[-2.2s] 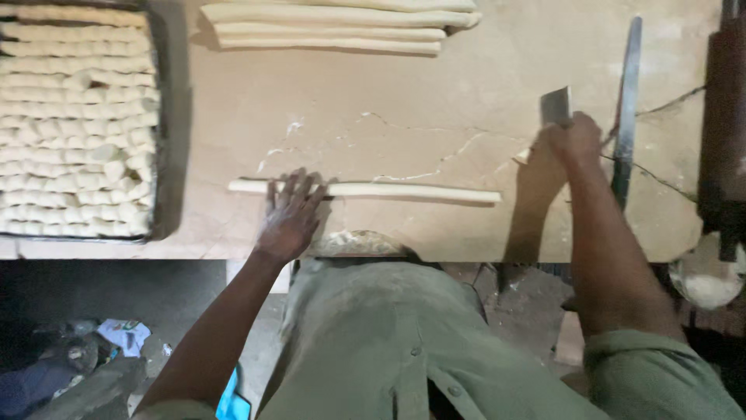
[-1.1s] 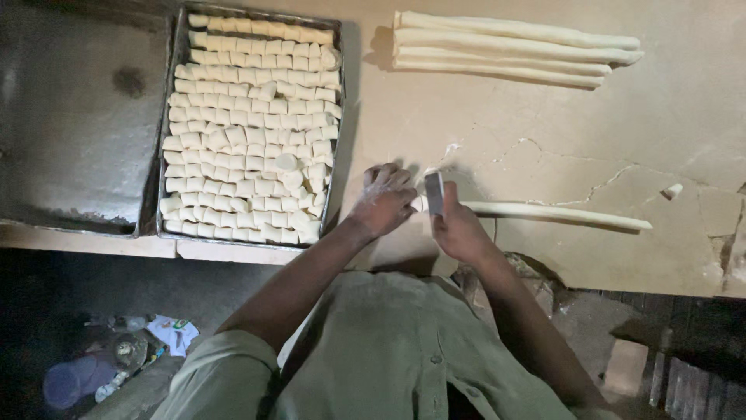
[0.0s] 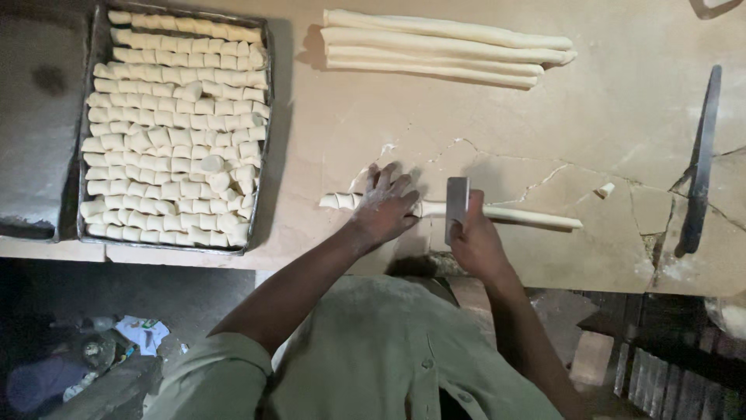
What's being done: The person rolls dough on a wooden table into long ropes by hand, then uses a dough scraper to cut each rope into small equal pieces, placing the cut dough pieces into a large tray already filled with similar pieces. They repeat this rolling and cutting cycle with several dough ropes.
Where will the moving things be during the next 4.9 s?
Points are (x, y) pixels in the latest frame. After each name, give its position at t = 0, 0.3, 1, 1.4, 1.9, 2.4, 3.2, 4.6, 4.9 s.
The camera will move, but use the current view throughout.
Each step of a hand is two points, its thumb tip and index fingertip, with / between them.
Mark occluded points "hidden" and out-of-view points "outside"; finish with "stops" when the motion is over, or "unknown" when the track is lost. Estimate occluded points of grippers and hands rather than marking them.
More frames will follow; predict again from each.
metal dough scraper: (457, 208) (461, 210) (514, 218) (554, 224) (581, 227) (569, 221) hidden (609, 238) (609, 238)
long dough rope: (445, 210) (448, 210) (443, 212) (441, 211) (440, 210) (442, 211) (439, 212) (435, 212) (422, 189)
small round dough scrap: (605, 190) (605, 190) (605, 190) (605, 190) (605, 190) (605, 190) (583, 167) (544, 147) (544, 147)
left hand: (412, 222)/(414, 199) (439, 224)/(441, 196) (485, 229)/(484, 200) (506, 228)/(506, 206) (532, 227)/(532, 212) (554, 233)/(558, 216) (558, 181)/(553, 176) (386, 220)/(382, 188) (375, 192)/(384, 167)
right hand: (454, 220)/(459, 192) (468, 231)/(482, 198) (510, 243)/(532, 205) (540, 235)/(550, 215) (565, 239)/(583, 219) (556, 243)/(578, 220) (574, 178)/(578, 167) (426, 242)/(424, 207) (407, 198)/(413, 179)

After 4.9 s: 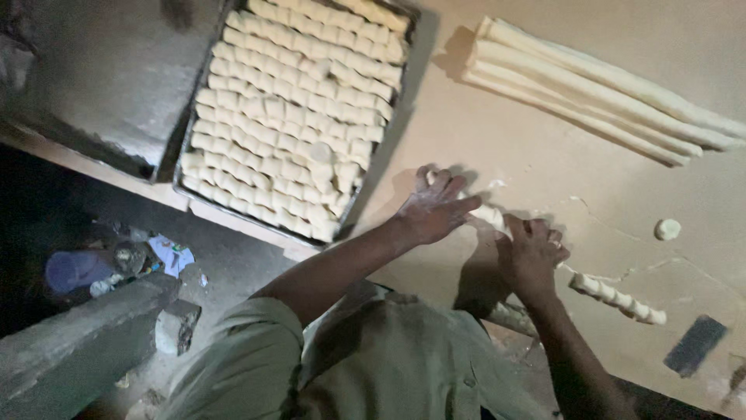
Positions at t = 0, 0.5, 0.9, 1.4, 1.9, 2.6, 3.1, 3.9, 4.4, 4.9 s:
long dough rope: (513, 230) (319, 14) (334, 17) (621, 304) (576, 264) (327, 14) hidden hidden hidden hidden
long dough rope: (574, 117) (574, 117) (574, 117) hidden hidden hidden (570, 152) (555, 244) (564, 239) (532, 296)
left hand: (466, 220)/(484, 197) (306, 49)/(307, 0) (327, 78)/(331, 34) (516, 261)/(540, 221) (558, 275)/(570, 249) (304, 42)/(304, 11) (559, 128)/(595, 81) (638, 279)/(660, 238) (549, 224)/(571, 186) (470, 316)/(491, 283)
right hand: (495, 234)/(505, 216) (346, 73)/(350, 29) (346, 100)/(364, 46) (514, 289)/(525, 268) (572, 281)/(580, 261) (339, 79)/(342, 41) (564, 202)/(603, 174) (658, 302)/(686, 285) (608, 222)/(647, 193) (527, 314)/(568, 294)

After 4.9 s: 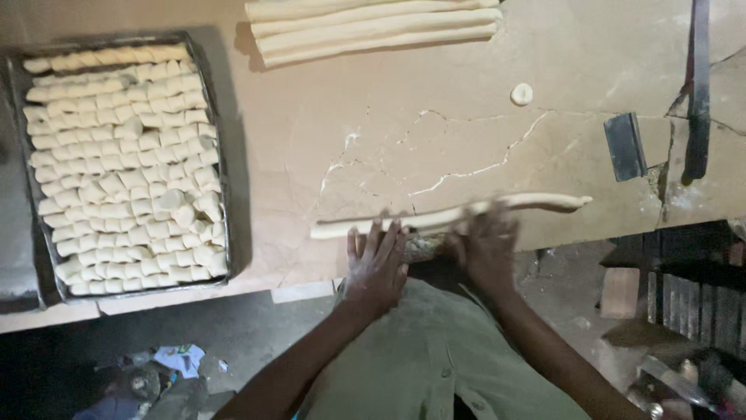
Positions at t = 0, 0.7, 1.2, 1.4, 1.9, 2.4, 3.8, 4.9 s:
metal dough scraper: (625, 147) (625, 147) (625, 147) (625, 147) (634, 125) (319, 223) (397, 203) (500, 191)
long dough rope: (449, 216) (449, 216) (453, 149) (463, 192) (443, 198) (417, 201) (428, 203) (438, 196)
left hand: (404, 264)/(405, 225) (358, 261)/(353, 226) (320, 135)/(292, 100) (332, 217)/(306, 188) (389, 214)/(388, 189) (302, 222)/(297, 200) (380, 214)/(382, 180) (454, 206)/(452, 181)
right hand: (447, 235)/(467, 197) (521, 231)/(536, 197) (544, 119)/(565, 82) (542, 208)/(560, 168) (609, 120)/(624, 116) (341, 239)/(336, 204) (414, 218)/(417, 180) (493, 202)/(500, 178)

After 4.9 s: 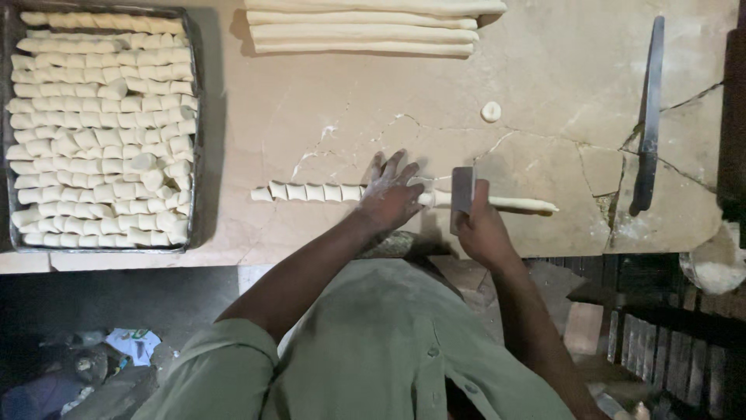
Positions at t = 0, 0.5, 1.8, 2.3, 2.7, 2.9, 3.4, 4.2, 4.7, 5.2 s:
metal dough scraper: (462, 198) (503, 203) (582, 182) (572, 154) stops
long dough rope: (403, 196) (392, 196) (385, 200) (406, 198) (409, 194) (373, 176) (111, 22) (494, 208) (455, 189) (144, 39)
left hand: (422, 212)/(423, 188) (455, 212)/(455, 191) (510, 224)/(514, 199) (289, 180)/(272, 158) (327, 208)/(324, 179) (320, 180)/(327, 152) (107, 50)/(87, 4) (353, 171)/(355, 126) (446, 209)/(450, 179) (159, 82)/(146, 45)
right hand: (457, 212)/(466, 190) (489, 216)/(500, 194) (567, 192)/(571, 191) (547, 168)/(577, 169) (357, 217)/(357, 188) (350, 183)/(353, 161) (149, 76)/(130, 32) (375, 227)/(372, 212) (475, 207)/(471, 189) (186, 76)/(176, 40)

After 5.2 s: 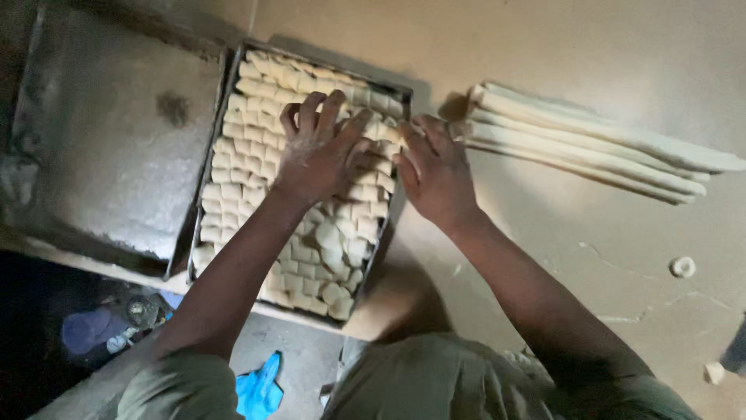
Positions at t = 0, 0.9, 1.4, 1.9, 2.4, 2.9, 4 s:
metal dough scraper: (737, 348) (737, 348) (737, 348) (737, 348) (737, 348) (737, 348) (468, 315)
long dough rope: (576, 170) (552, 230) (557, 297) (580, 278) (555, 340) (553, 309) (543, 313)
left hand: (363, 153)/(365, 116) (536, 247)/(547, 215) (573, 355)/(598, 319) (542, 234)/(557, 196) (482, 350)/(488, 313) (473, 290)/(473, 253) (438, 299)/(441, 274)
right hand: (398, 161)/(405, 128) (627, 333)/(673, 320) (635, 341)/(651, 319) (605, 240)/(646, 210) (569, 367)/(580, 337) (611, 344)/(654, 318) (472, 334)/(481, 302)

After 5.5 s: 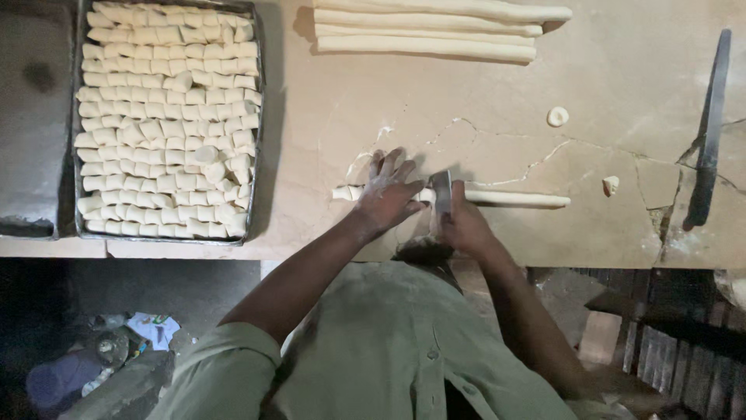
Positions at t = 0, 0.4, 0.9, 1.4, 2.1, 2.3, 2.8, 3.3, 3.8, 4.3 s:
metal dough scraper: (441, 201) (489, 195) (522, 200) (554, 203) (581, 221) (589, 224) stops
long dough rope: (452, 196) (449, 197) (444, 198) (443, 195) (449, 196) (445, 198) (445, 198) (445, 198) (432, 196) (302, 82)
small round dough scrap: (558, 117) (558, 117) (558, 117) (558, 117) (558, 117) (558, 117) (558, 117) (553, 120) (487, 131) (487, 131)
left hand: (422, 211)/(422, 186) (444, 210)/(443, 183) (478, 212)/(475, 187) (516, 212)/(513, 186) (556, 214)/(552, 204) (587, 210)/(591, 196) (543, 147)/(545, 109) (467, 140)/(467, 105) (390, 214)/(387, 177) (290, 104)/(288, 76)
right hand: (455, 217)/(470, 180) (479, 217)/(496, 184) (510, 218)/(525, 187) (538, 220)/(555, 190) (580, 226)/(589, 233) (597, 208)/(600, 200) (575, 153)/(582, 130) (545, 152)/(556, 119) (436, 217)/(441, 181) (329, 104)/(333, 84)

